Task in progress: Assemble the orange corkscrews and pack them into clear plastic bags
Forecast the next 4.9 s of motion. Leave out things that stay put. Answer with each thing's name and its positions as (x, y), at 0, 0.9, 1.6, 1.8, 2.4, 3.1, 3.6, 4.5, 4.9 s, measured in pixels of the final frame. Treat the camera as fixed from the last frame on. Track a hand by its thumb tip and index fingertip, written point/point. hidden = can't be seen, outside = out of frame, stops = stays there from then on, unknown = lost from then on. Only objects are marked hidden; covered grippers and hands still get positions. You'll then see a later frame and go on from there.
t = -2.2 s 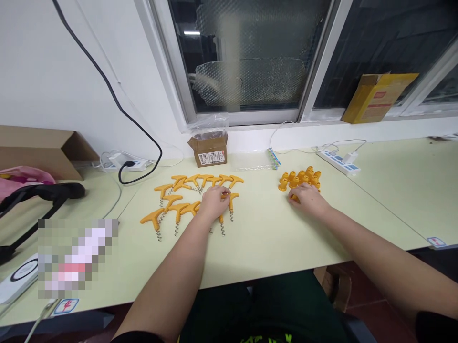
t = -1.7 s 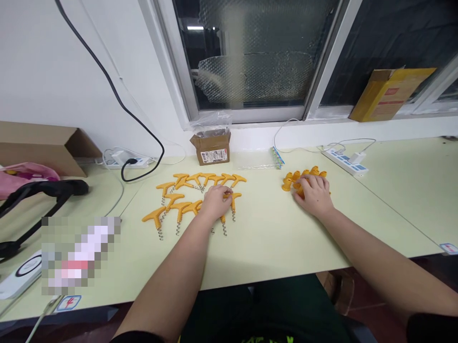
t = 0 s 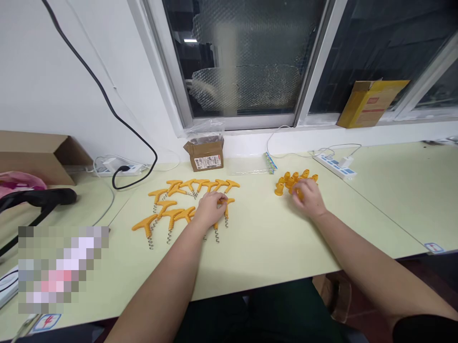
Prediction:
clear plastic bag with colorful header: (248, 165) (248, 165) (245, 165) (240, 180) (234, 177) (225, 171) (228, 171) (226, 175) (236, 187)
left hand: (225, 203)/(227, 201) (229, 207)/(232, 205) (228, 204)/(230, 200) (227, 200)/(221, 185) (223, 191)/(219, 178) (224, 196)/(220, 175) (227, 195)/(222, 181) (222, 187)/(217, 186) (241, 203)/(235, 191)
right hand: (292, 194)/(290, 190) (245, 183)/(247, 176) (252, 181)/(252, 167) (255, 190)/(253, 182) (263, 179)/(261, 176) (250, 187)/(250, 184) (253, 186)/(253, 183) (242, 200)/(238, 192) (242, 201)/(233, 188)

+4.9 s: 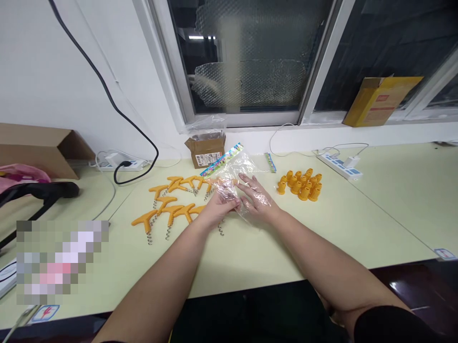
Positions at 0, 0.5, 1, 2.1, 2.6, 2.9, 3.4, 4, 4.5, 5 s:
clear plastic bag with colorful header: (236, 184) (244, 195) (241, 202) (241, 206) (249, 195) (246, 199) (244, 195) (219, 186) (213, 183) (214, 184)
left hand: (241, 200)/(235, 189) (246, 214)/(247, 194) (228, 188)/(229, 175) (230, 195)/(237, 184) (237, 192)/(233, 195) (230, 187)/(235, 193) (231, 187)/(228, 191) (196, 184)/(207, 176) (189, 186)/(199, 176) (192, 184)/(199, 175)
right hand: (243, 198)/(233, 185) (235, 213)/(230, 188) (233, 224)/(225, 196) (236, 211)/(228, 185) (240, 197)/(238, 183) (235, 205)/(235, 186) (236, 205)/(232, 188) (239, 213)/(233, 213) (224, 227)/(220, 216) (248, 206)/(245, 208)

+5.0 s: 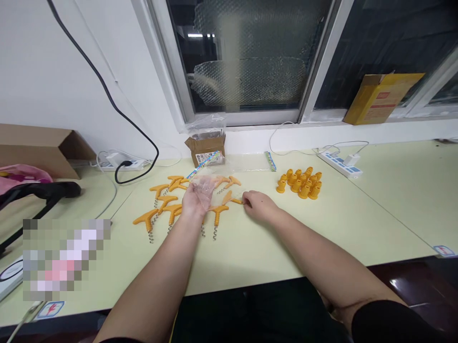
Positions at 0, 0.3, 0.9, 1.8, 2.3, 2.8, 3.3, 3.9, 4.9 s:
clear plastic bag with colorful header: (215, 183) (216, 182) (219, 180) (235, 205) (233, 197) (228, 191) (242, 184) (256, 163) (251, 163)
orange T-handle corkscrew: (233, 199) (245, 192) (251, 188) hidden hidden (248, 188) (248, 188) (248, 188) (246, 194)
left hand: (192, 183)/(200, 174) (192, 183)/(200, 178) (191, 182)/(199, 178) (219, 181)/(211, 182) (226, 189)/(219, 174) (214, 183)/(205, 175) (224, 196)/(226, 181) (218, 187)/(213, 181) (240, 208)/(243, 196)
right hand: (248, 205)/(245, 206) (258, 200)/(256, 197) (254, 180)/(252, 185) (253, 180)/(254, 187) (250, 191)/(253, 197) (254, 190)/(256, 179) (259, 180)/(258, 175) (258, 165)/(264, 155) (252, 201)/(254, 199)

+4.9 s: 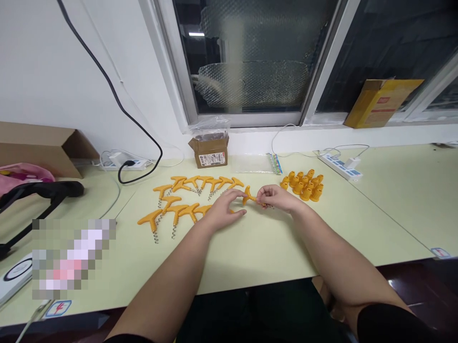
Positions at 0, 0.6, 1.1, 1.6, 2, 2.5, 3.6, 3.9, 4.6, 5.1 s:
orange T-handle corkscrew: (250, 196) (240, 196) (233, 189) (234, 190) (237, 194) (234, 196) (235, 200) stops
orange plastic corkscrew sleeve: (284, 185) (283, 188) (259, 197) (263, 187) (258, 194) (257, 196) (256, 199) (253, 198) (252, 197) (253, 201)
left hand: (244, 209)/(247, 198) (238, 192)/(234, 185) (234, 191)/(231, 185) (234, 190)/(230, 186) (241, 195)/(236, 194) (243, 197)/(232, 195) (248, 203)/(235, 200) (247, 204)/(235, 200) (245, 201)/(233, 198) (248, 205)/(237, 201)
right hand: (255, 202)/(257, 201) (282, 181)/(281, 178) (259, 204)/(257, 200) (264, 189)/(265, 185) (256, 192)/(257, 193) (255, 202)/(256, 196) (256, 206)/(255, 193) (254, 198)/(252, 196) (256, 200)/(254, 195) (253, 192)/(255, 203)

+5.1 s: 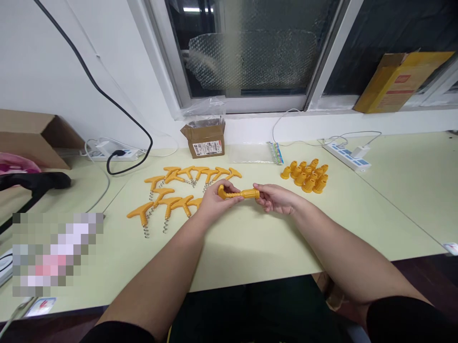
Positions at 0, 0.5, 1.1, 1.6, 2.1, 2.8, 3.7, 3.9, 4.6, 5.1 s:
orange T-handle corkscrew: (228, 194) (225, 190) (226, 192) (228, 191) (230, 193) (241, 173) (251, 180) stops
orange T-handle corkscrew: (233, 173) (233, 173) (233, 173) (233, 173) (233, 173) (233, 173) (228, 178) (218, 176) (207, 176) (224, 193)
orange plastic corkscrew sleeve: (250, 193) (248, 189) (251, 188) (253, 192) (256, 195) (268, 176) (253, 194) stops
left hand: (244, 198)/(233, 193) (240, 193)/(227, 190) (242, 196)/(227, 194) (242, 193)/(230, 189) (244, 196)/(230, 192) (229, 190)/(226, 180) (218, 190)/(222, 188) (215, 189)/(217, 187) (200, 186)/(203, 184) (218, 176)/(212, 174)
right hand: (250, 184)/(253, 196) (249, 194)/(249, 188) (246, 197)/(249, 190) (249, 199)/(250, 192) (247, 202)/(257, 196) (268, 182)/(272, 179) (255, 200)/(246, 194) (254, 202)/(246, 194) (255, 200)/(248, 191) (284, 174)/(284, 171)

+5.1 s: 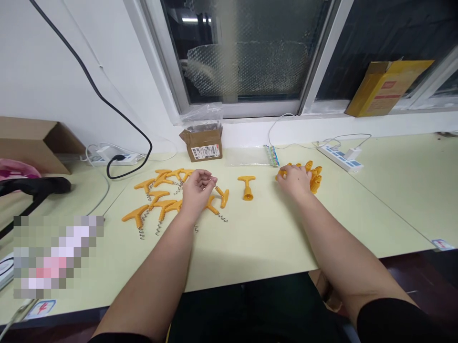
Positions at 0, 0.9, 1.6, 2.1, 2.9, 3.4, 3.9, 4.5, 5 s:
orange plastic corkscrew sleeve: (281, 175) (271, 181) (266, 180) (264, 175) (253, 183) (249, 185) (249, 189) (250, 194) (250, 197)
left hand: (216, 179)/(210, 177) (233, 192)/(230, 187) (230, 192)/(232, 192) (233, 191)/(229, 189) (234, 189)/(230, 189) (230, 184)/(227, 186) (238, 192)/(228, 190) (242, 198)/(227, 193) (243, 204)/(226, 197)
right hand: (280, 176)/(280, 173) (268, 186)/(268, 181) (265, 185)/(260, 182) (266, 178)/(267, 171) (257, 185)/(256, 178) (251, 189)/(252, 183) (248, 189)/(250, 188) (248, 188)/(247, 190) (245, 192)/(247, 200)

